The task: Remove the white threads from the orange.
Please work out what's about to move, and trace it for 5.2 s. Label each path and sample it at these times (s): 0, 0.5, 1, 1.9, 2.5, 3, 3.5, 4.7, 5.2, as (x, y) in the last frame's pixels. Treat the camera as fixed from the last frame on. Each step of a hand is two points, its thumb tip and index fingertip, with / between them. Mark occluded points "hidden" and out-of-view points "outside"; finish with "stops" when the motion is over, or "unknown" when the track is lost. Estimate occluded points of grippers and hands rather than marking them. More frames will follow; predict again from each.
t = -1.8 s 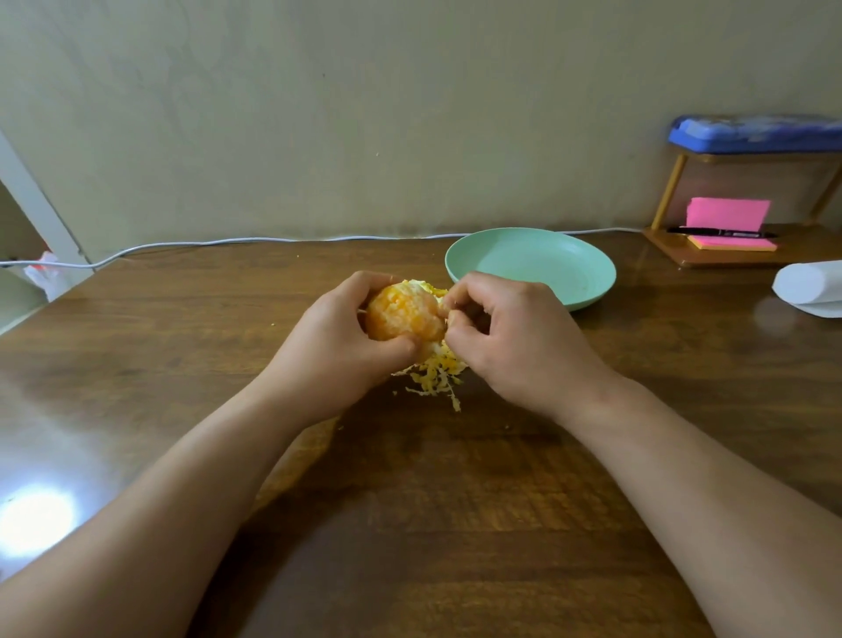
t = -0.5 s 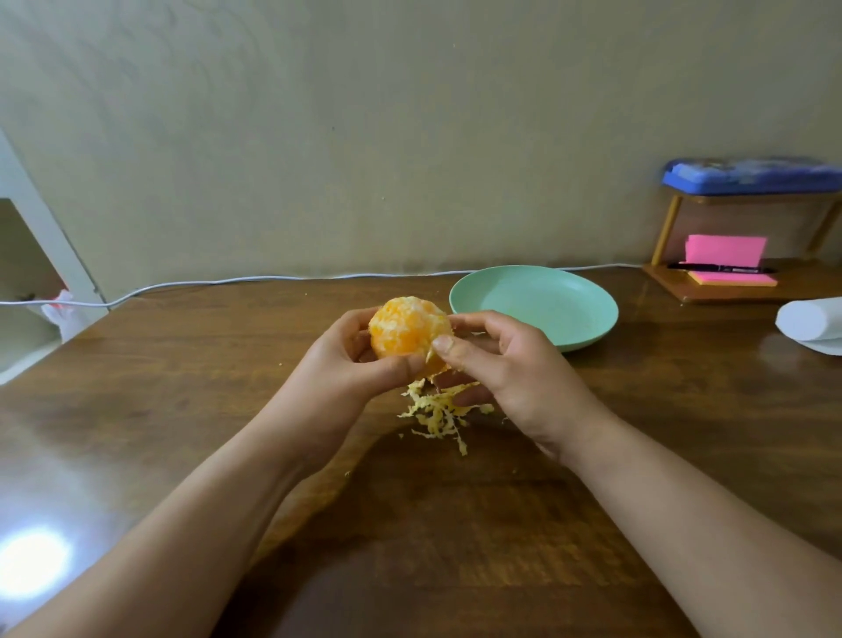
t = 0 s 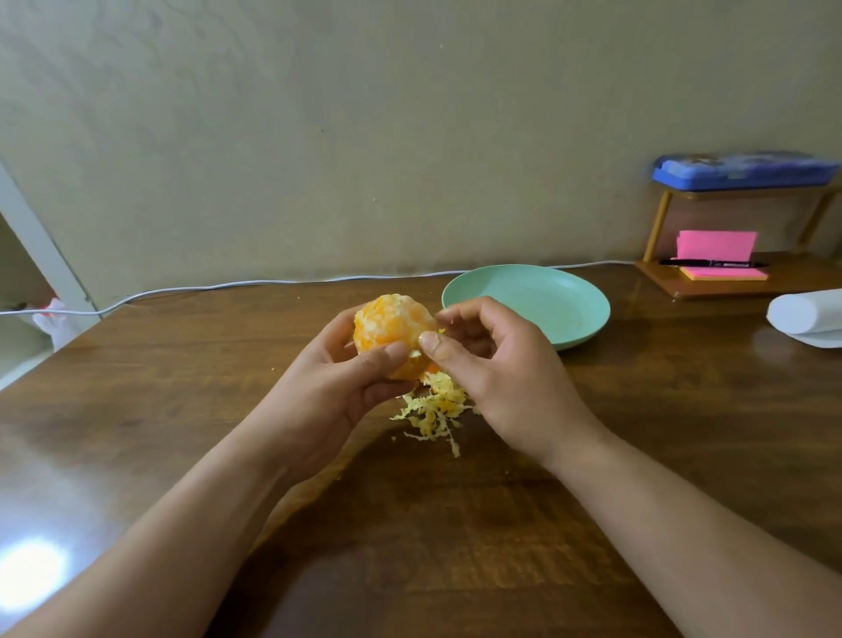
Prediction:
peeled orange: (396, 334) (395, 346) (403, 351) (404, 350) (406, 358) (398, 351) (404, 362) (397, 351) (398, 352)
left hand: (401, 355)/(401, 323) (416, 380)/(408, 342) (419, 378)/(417, 349) (425, 393)/(407, 334) (414, 382)/(414, 348) (395, 374)/(409, 337) (402, 390)/(414, 346) (404, 381)/(407, 341) (406, 383)/(407, 341)
right hand: (429, 335)/(438, 317) (435, 348)/(435, 342) (450, 346)/(447, 350) (434, 373)/(447, 377) (452, 350)/(455, 361) (446, 336)/(434, 328) (449, 345)/(446, 354) (426, 352)/(431, 343) (427, 358)/(437, 352)

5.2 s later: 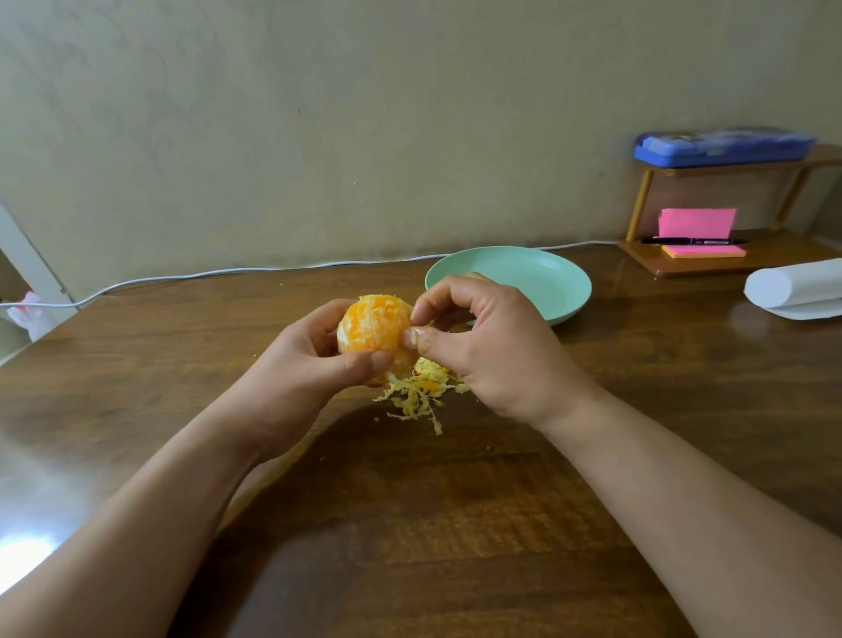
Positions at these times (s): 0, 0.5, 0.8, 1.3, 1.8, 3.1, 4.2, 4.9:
left hand: (384, 362)/(387, 322) (384, 365)/(383, 318) (388, 369)/(384, 320) (382, 358)/(383, 315) (373, 343)/(386, 316) (376, 343)/(384, 316) (374, 337)/(383, 314) (374, 349)/(377, 315)
right hand: (405, 337)/(415, 330) (408, 337)/(412, 327) (413, 336)/(417, 341) (423, 345)/(430, 347) (419, 312)/(412, 316) (427, 330)/(431, 341) (426, 335)/(428, 342) (415, 332)/(414, 340)

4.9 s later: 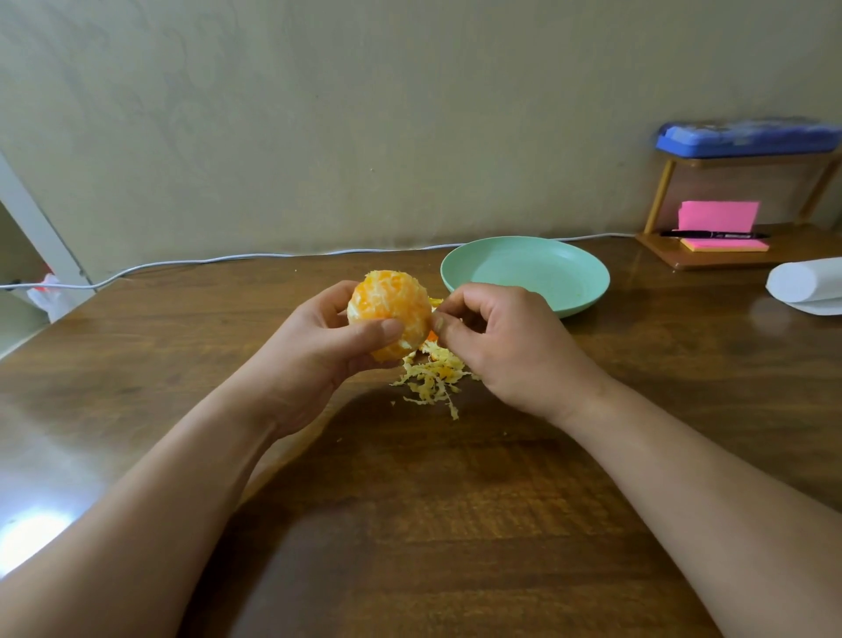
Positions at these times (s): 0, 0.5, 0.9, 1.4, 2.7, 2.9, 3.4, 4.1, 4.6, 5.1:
left hand: (395, 332)/(395, 300) (399, 333)/(401, 301) (393, 313)/(411, 304) (375, 300)/(407, 297) (363, 304)/(397, 298) (369, 307)/(406, 303) (379, 310)/(415, 310) (383, 302)/(409, 301) (406, 305)/(404, 299) (389, 301)/(399, 295)
right hand: (434, 317)/(433, 325) (435, 329)/(442, 334) (442, 317)/(442, 327) (447, 310)/(446, 321) (428, 314)/(427, 320) (432, 318)/(433, 321) (441, 314)/(446, 318) (417, 326)/(423, 317) (430, 319)/(443, 324) (424, 322)/(429, 313)

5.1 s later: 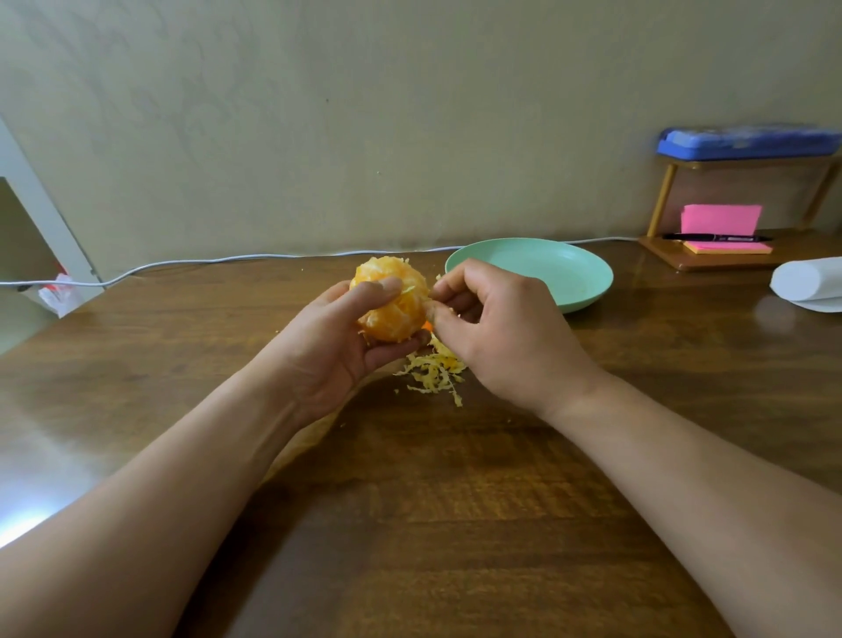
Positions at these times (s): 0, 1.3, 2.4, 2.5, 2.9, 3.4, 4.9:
left hand: (394, 285)/(404, 285) (406, 288)/(408, 289) (414, 294)/(409, 287) (407, 292)/(418, 289) (402, 290)/(411, 286) (407, 290)/(417, 289) (400, 283)/(418, 293)
right hand: (429, 307)/(434, 300) (443, 312)/(455, 321) (443, 306)/(453, 309) (446, 307)/(449, 306) (434, 306)/(442, 299) (442, 311)/(452, 310) (447, 310)/(458, 326)

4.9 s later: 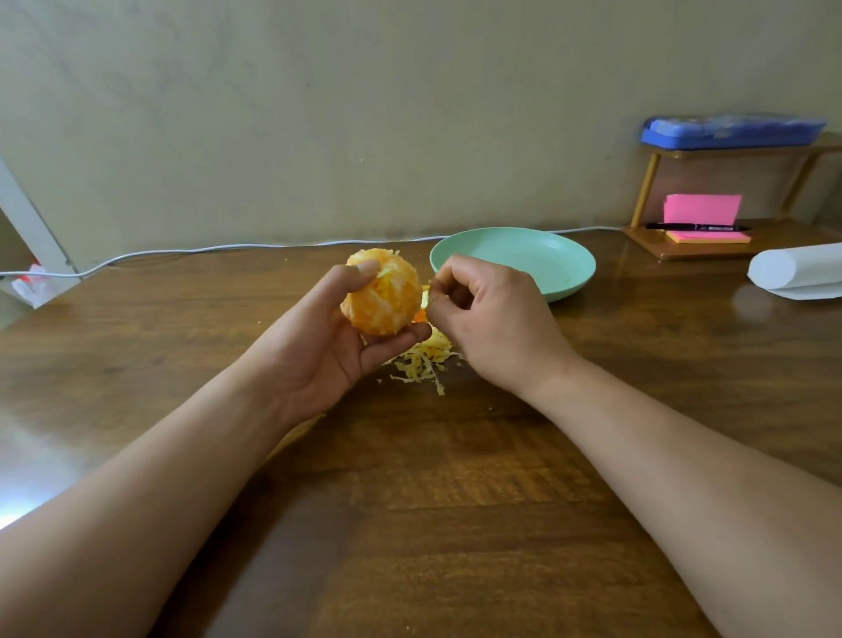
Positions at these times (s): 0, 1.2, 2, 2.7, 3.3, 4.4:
peeled orange: (382, 292) (379, 284) (374, 294) (364, 290) (369, 292) (378, 288)
left hand: (380, 272)/(401, 282) (407, 300)/(362, 257) (397, 287)/(379, 276) (356, 260)/(375, 275) (364, 268)/(382, 275) (373, 266)/(410, 274)
right hand: (429, 299)/(440, 315) (415, 302)/(422, 308) (418, 309)/(422, 329) (419, 302)/(419, 314) (420, 299)/(422, 289) (404, 295)/(413, 283)

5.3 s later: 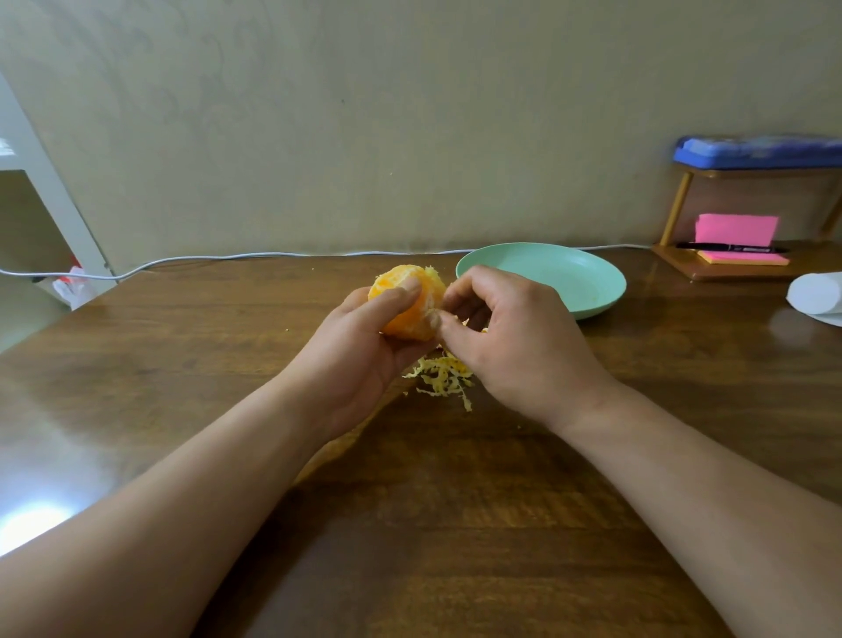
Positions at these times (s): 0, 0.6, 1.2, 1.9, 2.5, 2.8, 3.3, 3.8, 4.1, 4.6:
peeled orange: (408, 303) (415, 306) (396, 287) (416, 304) (410, 300) (413, 305) (414, 304) (419, 304) (417, 301) (413, 284)
left hand: (413, 287)/(420, 295) (428, 285)/(421, 295) (427, 315)/(385, 258) (437, 342)/(400, 259) (446, 329)/(402, 250) (440, 343)/(407, 257) (442, 342)/(409, 257) (449, 345)/(416, 261) (446, 343)/(407, 235) (418, 300)/(410, 274)
right hand: (435, 314)/(443, 310) (458, 311)/(467, 317) (449, 305)/(447, 304) (441, 301)/(449, 283) (445, 300)/(451, 291) (441, 302)/(453, 307) (455, 300)/(454, 306) (464, 299)/(461, 302) (437, 307)/(441, 287) (446, 295)/(449, 279)

